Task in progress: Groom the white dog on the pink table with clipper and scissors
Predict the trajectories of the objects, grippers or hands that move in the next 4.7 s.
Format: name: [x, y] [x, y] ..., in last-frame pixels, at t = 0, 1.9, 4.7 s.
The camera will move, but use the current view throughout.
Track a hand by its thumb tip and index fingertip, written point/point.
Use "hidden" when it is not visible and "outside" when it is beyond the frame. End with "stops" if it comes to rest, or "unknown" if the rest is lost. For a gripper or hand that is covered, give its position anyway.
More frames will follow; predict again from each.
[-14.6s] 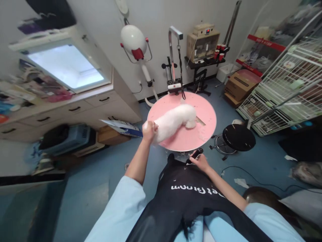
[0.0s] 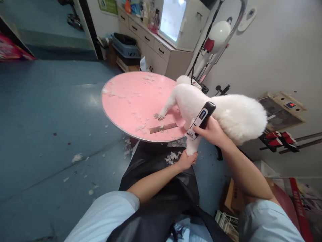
white fluffy dog: [211, 111] [207, 108] [203, 107]
black and white electric clipper: [201, 120] [190, 127] [181, 125]
left hand: [201, 153]/[195, 155] [195, 153]/[191, 154] [193, 152]/[190, 148]
right hand: [195, 127]/[200, 121] [187, 130]/[190, 125] [178, 129]/[182, 124]

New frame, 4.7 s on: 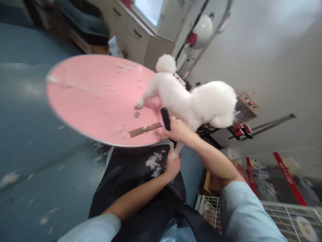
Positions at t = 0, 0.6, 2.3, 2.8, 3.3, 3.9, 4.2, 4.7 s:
white fluffy dog: [189, 106] [187, 100] hidden [184, 100] [182, 100] [187, 98] [191, 99] [196, 102]
black and white electric clipper: [168, 125] [183, 109] [162, 125] [193, 113] [202, 132] [204, 128] [189, 127] [183, 127]
right hand: [165, 130]/[169, 124] [179, 116]/[182, 108] [162, 131]/[164, 126] [183, 121]/[187, 111] [199, 137]/[195, 125] [205, 129]/[200, 125] [186, 129]/[185, 124] [185, 126]/[180, 126]

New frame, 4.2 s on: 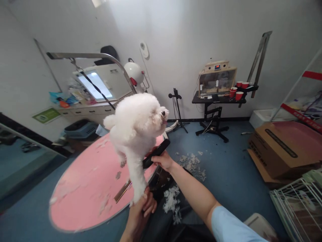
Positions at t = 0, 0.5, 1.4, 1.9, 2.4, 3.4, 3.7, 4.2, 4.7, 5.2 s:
black and white electric clipper: [156, 153] [157, 154] [154, 155] [157, 150] [152, 154] [156, 156] [157, 156] [158, 155] [152, 170] [151, 175]
left hand: [146, 194]/[147, 198] [144, 199]/[144, 204] [139, 200]/[140, 207] [141, 197]/[145, 206] [138, 195]/[138, 211] [130, 204]/[134, 222] [128, 209]/[134, 229] [135, 205]/[134, 223] [135, 203]/[132, 220] [128, 203]/[125, 220]
right hand: [150, 160]/[152, 153] [156, 153]/[155, 155] [151, 155]/[151, 157] [154, 147]/[157, 150] [151, 147]/[151, 152] [155, 153]/[153, 156] unknown

